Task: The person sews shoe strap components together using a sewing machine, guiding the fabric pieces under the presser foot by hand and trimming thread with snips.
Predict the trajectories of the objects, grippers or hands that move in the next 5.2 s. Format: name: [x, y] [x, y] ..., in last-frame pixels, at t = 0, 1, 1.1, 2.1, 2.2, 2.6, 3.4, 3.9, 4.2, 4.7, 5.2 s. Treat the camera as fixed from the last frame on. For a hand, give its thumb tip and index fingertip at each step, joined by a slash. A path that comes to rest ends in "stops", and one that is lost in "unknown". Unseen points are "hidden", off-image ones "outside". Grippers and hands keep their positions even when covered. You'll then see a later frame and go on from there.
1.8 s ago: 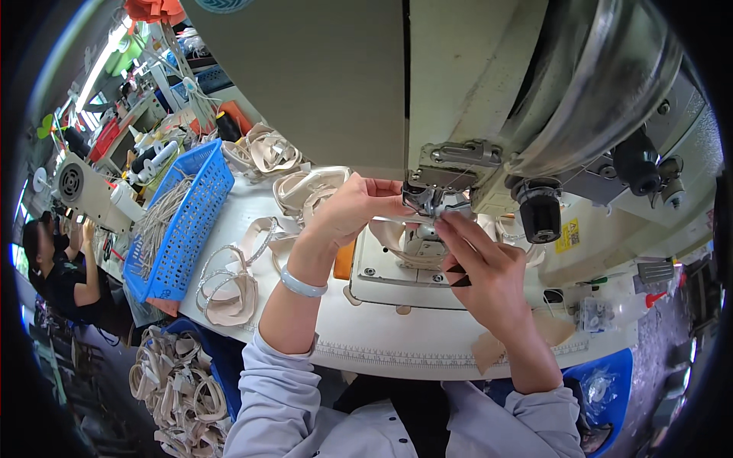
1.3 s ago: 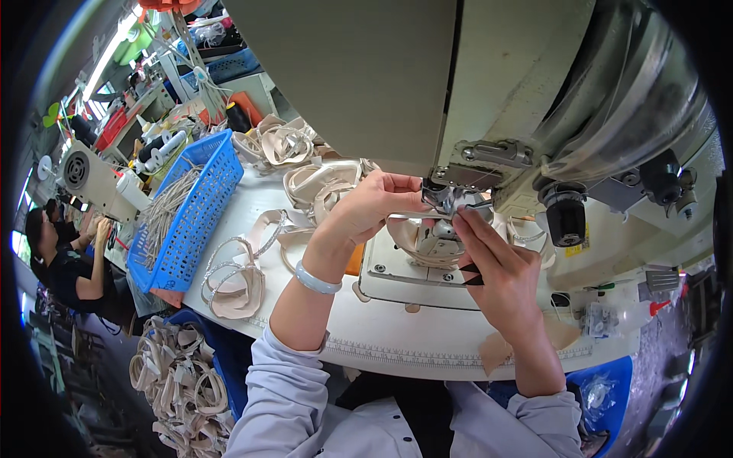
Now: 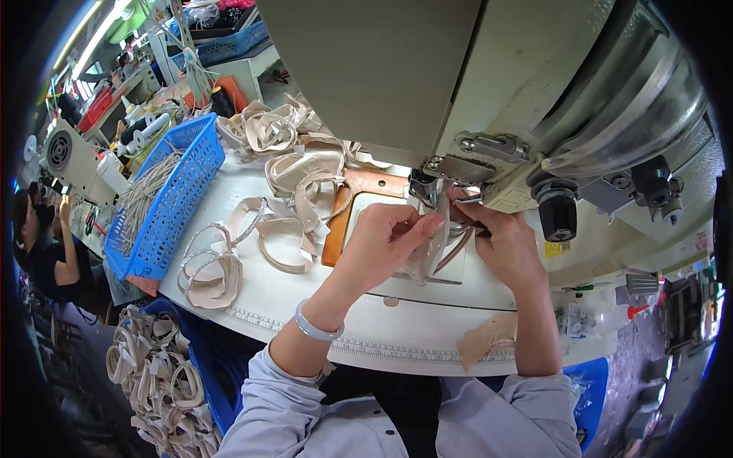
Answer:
black thread snips: [482, 232] [471, 263] [472, 247] [452, 282] [453, 277] [445, 278] [444, 273] [446, 281] [451, 256] [443, 257] [542, 248]
beige looped shoe strap: [435, 243] [436, 248] [438, 241] [436, 225] [433, 226] [428, 216] [432, 207] [434, 207] [434, 198] [434, 202] [423, 215]
left hand: [437, 226]/[423, 241] [431, 225]/[418, 242] [430, 222]/[419, 233] [426, 215]/[422, 218] [428, 220]/[423, 221] [429, 225]/[425, 218] [431, 216]/[428, 221] [429, 213]/[428, 219] [427, 200]/[426, 209] [425, 198]/[426, 206] [423, 204]/[423, 190]
right hand: [485, 230]/[457, 197] [475, 248]/[449, 212] [479, 243]/[450, 207] [454, 254]/[453, 224] [446, 258]/[452, 221] [464, 256]/[453, 221] [454, 259]/[448, 222] [446, 266]/[445, 224] [452, 254]/[450, 210] [446, 255]/[449, 208] [493, 226]/[497, 207]

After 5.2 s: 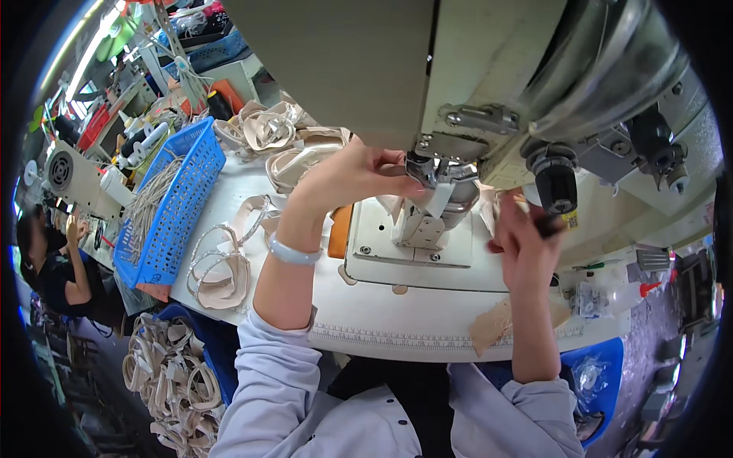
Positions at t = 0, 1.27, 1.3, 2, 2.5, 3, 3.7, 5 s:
black thread snips: [547, 226] [521, 259] [523, 263] [478, 283] [355, 310] [376, 314] [416, 321] [474, 228]
beige looped shoe strap: [418, 197] [399, 198] [399, 199] [135, 241] [199, 238] [210, 231] stops
beige looped shoe strap: [286, 237] [286, 237] [286, 237] [286, 237] [286, 237] [278, 245] [341, 288] [420, 211]
left hand: [421, 187]/[421, 173] [414, 177]/[420, 160] [412, 177]/[419, 161] [166, 258]/[159, 248] [223, 248]/[214, 251] [215, 243]/[208, 237] [352, 289]/[360, 289] [421, 183]/[418, 185]
right hand: [495, 205]/[498, 185] [491, 225]/[496, 221] [494, 228]/[498, 224] [446, 261]/[449, 254] [349, 306]/[335, 296] [305, 259]/[295, 250] [361, 322]/[364, 295] [435, 211]/[427, 233]

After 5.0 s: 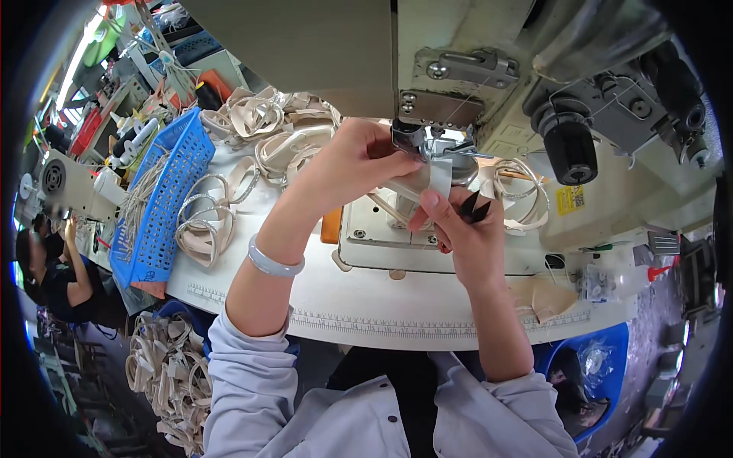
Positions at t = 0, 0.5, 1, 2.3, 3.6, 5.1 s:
black thread snips: [473, 210] [470, 213] [475, 224] [469, 230] [480, 204] [475, 225]
beige looped shoe strap: [412, 192] [409, 190] [409, 191] [400, 190] [427, 205] [427, 207]
left hand: [413, 162]/[411, 164] [408, 162]/[413, 163] [408, 162]/[410, 161] [405, 168]/[406, 147] [431, 194]/[421, 205] [421, 193]/[416, 195]
right hand: [429, 192]/[422, 216] [426, 192]/[419, 213] [431, 203]/[432, 208] [463, 208]/[448, 181] [488, 195]/[451, 163] [480, 212]/[443, 173]

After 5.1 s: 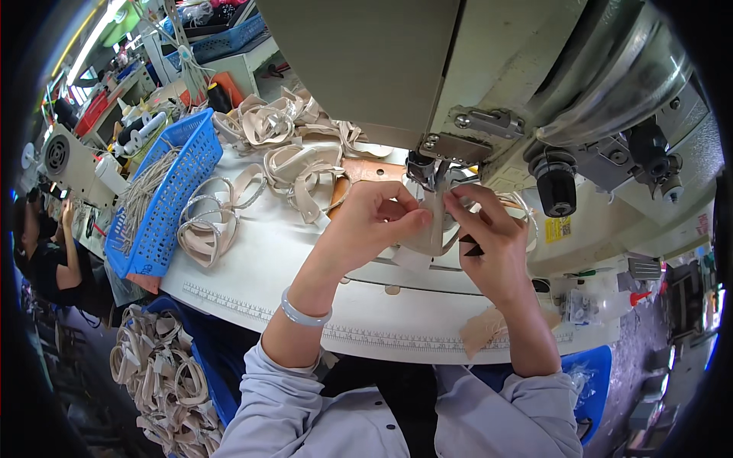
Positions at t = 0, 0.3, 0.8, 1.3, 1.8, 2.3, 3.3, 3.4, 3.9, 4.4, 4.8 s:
black thread snips: [471, 246] [475, 235] [472, 231] [475, 263] [455, 257] [458, 234] [533, 229] [534, 234] [521, 265] [495, 284] [429, 299]
beige looped shoe strap: [431, 227] [429, 225] [428, 215] [428, 214] [430, 195] [430, 197] [413, 197] [409, 197] [387, 185] [224, 161] [171, 130]
left hand: [424, 215]/[419, 216] [424, 213]/[414, 214] [423, 202]/[415, 196] [422, 198]/[418, 188] [427, 201]/[423, 191] [422, 185]/[417, 180] [415, 194]/[419, 168] [416, 194]/[417, 176] [408, 169]/[410, 164] [270, 185]/[261, 170] [195, 155]/[196, 146]
right hand: [475, 235]/[446, 197] [481, 229]/[450, 194] [475, 227]/[444, 189] [467, 233]/[464, 196] [447, 237]/[446, 210] [454, 224]/[447, 193] [496, 202]/[495, 204] [498, 204]/[497, 207] [489, 234]/[492, 234] [470, 255]/[467, 249] [408, 277]/[402, 266]

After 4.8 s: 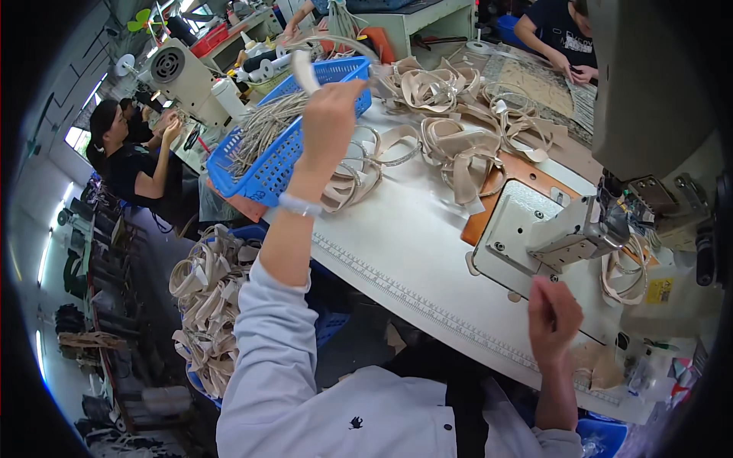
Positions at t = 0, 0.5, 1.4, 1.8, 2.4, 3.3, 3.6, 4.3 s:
black thread snips: [551, 317] [526, 329] [488, 300] [490, 192] [607, 273] [607, 271] [606, 269] [576, 290]
beige looped shoe strap: [332, 63] [392, 93] [362, 154] [355, 163] stops
beige looped shoe strap: [475, 179] [475, 179] [475, 179] [477, 179] [560, 274] [576, 230] [572, 226] [566, 229]
left hand: [353, 96]/[358, 88] [394, 120]/[402, 115] [362, 146]/[359, 135] [426, 177]/[424, 147] [555, 275]/[551, 263] [581, 200]/[584, 190] [572, 202]/[580, 189] [574, 208]/[579, 201]
right hand: [538, 290]/[541, 278] [513, 301]/[515, 288] [478, 287]/[478, 280] [472, 195]/[481, 201] [574, 256]/[570, 270] [586, 242]/[571, 256] [585, 241]/[572, 258] [579, 279]/[595, 243]

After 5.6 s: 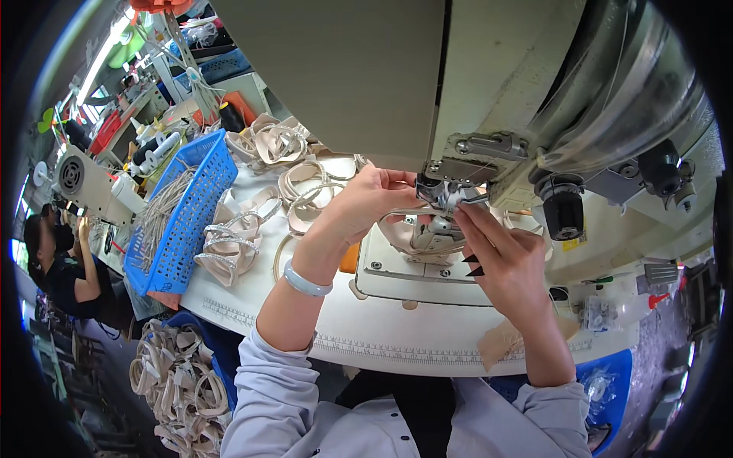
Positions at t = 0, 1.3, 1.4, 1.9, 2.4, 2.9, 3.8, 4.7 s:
black thread snips: [474, 266] [488, 253] [489, 251] [495, 231] [491, 261] [492, 235] [498, 243] [489, 282]
beige looped shoe strap: [415, 231] [444, 243] [446, 243] [450, 237] [448, 244] [447, 243] [446, 237] [447, 233]
left hand: [421, 197]/[424, 193] [450, 230]/[447, 242] [451, 229]/[447, 242] [449, 231]/[435, 245] [443, 239]/[436, 245] [442, 220]/[433, 234] [436, 227]/[431, 229] [443, 228]/[440, 227]
right hand: [477, 247]/[464, 215] [490, 239]/[458, 210] [491, 238]/[459, 209] [498, 228]/[465, 197] [492, 252]/[460, 219] [496, 228]/[461, 196] [496, 233]/[463, 197] [469, 263]/[466, 223]

